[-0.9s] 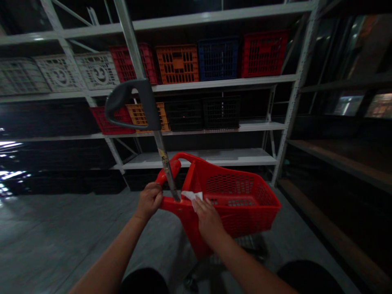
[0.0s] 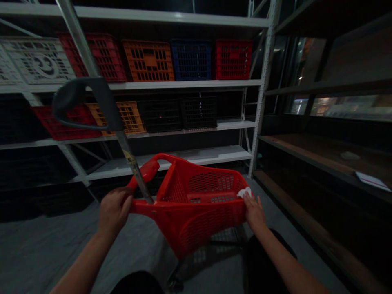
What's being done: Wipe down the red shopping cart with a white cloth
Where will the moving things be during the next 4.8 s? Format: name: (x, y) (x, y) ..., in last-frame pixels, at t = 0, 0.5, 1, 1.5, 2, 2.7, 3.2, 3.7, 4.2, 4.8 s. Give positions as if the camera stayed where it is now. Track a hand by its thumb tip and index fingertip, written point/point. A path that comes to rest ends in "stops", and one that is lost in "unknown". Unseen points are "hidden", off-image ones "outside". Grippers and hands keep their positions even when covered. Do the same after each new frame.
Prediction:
white cloth: (245, 193) (173, 193) (236, 193) (220, 193) (194, 194) (234, 198) (194, 256) (187, 259) (184, 263) (190, 249)
left hand: (135, 197)/(136, 194) (152, 197)/(145, 199) (152, 197)/(143, 199) (154, 196)/(145, 199) (154, 197)/(146, 200) (154, 209)/(140, 195) (190, 247)/(193, 244) (184, 249)/(184, 250) (182, 254)/(181, 253) (185, 242)/(185, 245)
right hand: (247, 208)/(237, 195) (176, 213)/(171, 198) (244, 209)/(235, 196) (221, 210)/(215, 195) (201, 213)/(192, 199) (241, 210)/(236, 199) (207, 249)/(200, 237) (196, 191)/(198, 194) (184, 189)/(186, 190) (193, 225)/(192, 211)

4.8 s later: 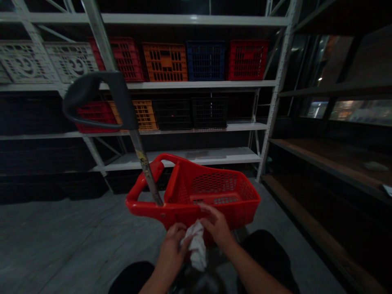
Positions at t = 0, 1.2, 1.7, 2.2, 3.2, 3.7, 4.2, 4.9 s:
red shopping cart: (202, 204) (200, 206) (198, 204) (197, 204) (199, 201) (199, 197) (188, 192) (188, 191)
white cloth: (196, 243) (166, 207) (217, 202) (179, 202) (198, 203) (243, 213) (207, 210) (219, 213)
left hand: (191, 236)/(191, 240) (153, 193)/(149, 199) (154, 191)/(150, 197) (147, 188)/(144, 195) (149, 180)/(147, 188) (161, 188)/(162, 182) (205, 197)/(201, 202) (201, 197)/(199, 202)
right hand: (200, 220)/(199, 207) (169, 209)/(165, 195) (218, 208)/(211, 199) (184, 212)/(179, 199) (205, 208)/(197, 199) (249, 217)/(240, 209) (212, 213)/(206, 204) (227, 219)/(218, 208)

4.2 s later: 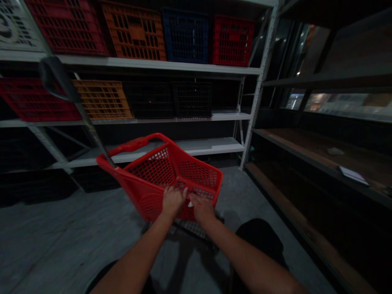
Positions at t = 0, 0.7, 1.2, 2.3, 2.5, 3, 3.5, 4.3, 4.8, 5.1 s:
red shopping cart: (168, 186) (170, 185) (169, 186) (164, 192) (164, 193) (168, 196) (170, 198) (167, 205) (170, 200) (170, 198)
white cloth: (190, 203) (203, 205) (203, 203) (213, 195) (219, 182) (218, 198) (205, 175) (198, 229) (194, 198) (188, 219)
left hand: (188, 190)/(184, 195) (183, 190)/(182, 195) (184, 192)/(182, 198) (175, 203)/(173, 210) (176, 203)/(175, 211) (176, 210)/(175, 217) (177, 212)/(177, 218) (193, 233)/(188, 239) (191, 245)/(182, 240) (189, 242)/(182, 237)
right hand: (196, 205)/(190, 196) (210, 209)/(202, 200) (209, 213)/(201, 204) (212, 205)/(213, 193) (214, 191)/(219, 182) (212, 213)/(216, 198) (206, 179)/(202, 172) (206, 237)/(195, 232) (198, 196)/(191, 194) (191, 226)/(187, 221)

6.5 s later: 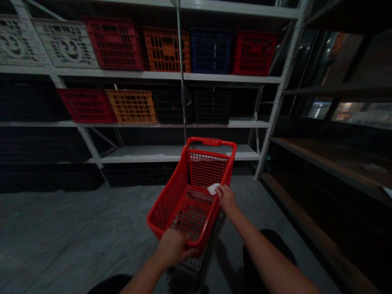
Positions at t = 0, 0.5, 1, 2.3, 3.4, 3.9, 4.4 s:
red shopping cart: (195, 198) (192, 201) (183, 201) (181, 201) (176, 199) (171, 199) (171, 197)
white cloth: (214, 189) (207, 197) (200, 193) (233, 169) (235, 164) (223, 178) (222, 163)
left hand: (196, 251)/(187, 245) (185, 259)/(175, 253) (192, 214)/(187, 208) (180, 209)/(175, 214) (166, 209)/(161, 216) (207, 197)/(197, 196) (204, 193)/(194, 195)
right hand: (216, 191)/(214, 192) (212, 198)/(209, 200) (204, 193)/(199, 195) (235, 176)/(233, 176) (240, 164)/(238, 164) (226, 194)/(221, 185) (227, 168)/(223, 168)

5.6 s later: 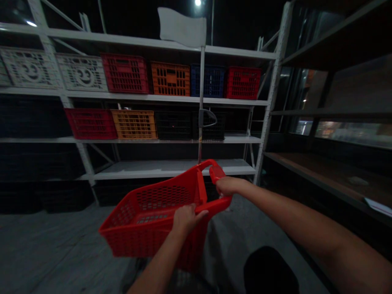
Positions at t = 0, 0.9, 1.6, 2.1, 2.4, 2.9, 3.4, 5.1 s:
white cloth: (219, 187) (212, 177) (212, 188) (205, 173) (215, 168) (220, 204) (196, 183) (207, 215)
left hand: (206, 210)/(194, 210) (195, 219)/(187, 215) (196, 221)/(186, 221) (197, 219)/(186, 219) (196, 219)/(185, 216) (180, 219)/(180, 211) (200, 217)/(188, 206) (151, 224)/(152, 212)
right hand: (220, 189)/(221, 190) (215, 182)/(211, 177) (219, 191)/(210, 188) (209, 168)/(211, 173) (220, 168)/(216, 168) (221, 224)/(222, 207) (200, 190)/(197, 185) (190, 192)/(194, 197)

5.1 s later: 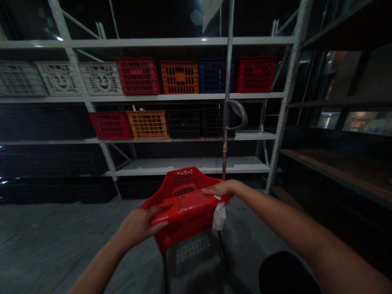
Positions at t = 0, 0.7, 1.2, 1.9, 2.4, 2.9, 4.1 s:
red shopping cart: (186, 211) (189, 210) (191, 209) (188, 206) (180, 210) (176, 210) (178, 208)
white cloth: (219, 215) (224, 183) (194, 197) (215, 187) (214, 188) (198, 208) (218, 149)
left hand: (165, 221)/(166, 209) (173, 219)/(171, 208) (177, 220)/(174, 209) (158, 211)/(161, 206) (200, 209)/(196, 205) (192, 210)/(191, 211) (188, 205)/(187, 208)
right hand: (202, 191)/(206, 195) (231, 200)/(228, 187) (185, 228)/(183, 211) (219, 179)/(220, 187) (223, 200)/(216, 198) (193, 201)/(191, 207) (234, 143)/(226, 130)

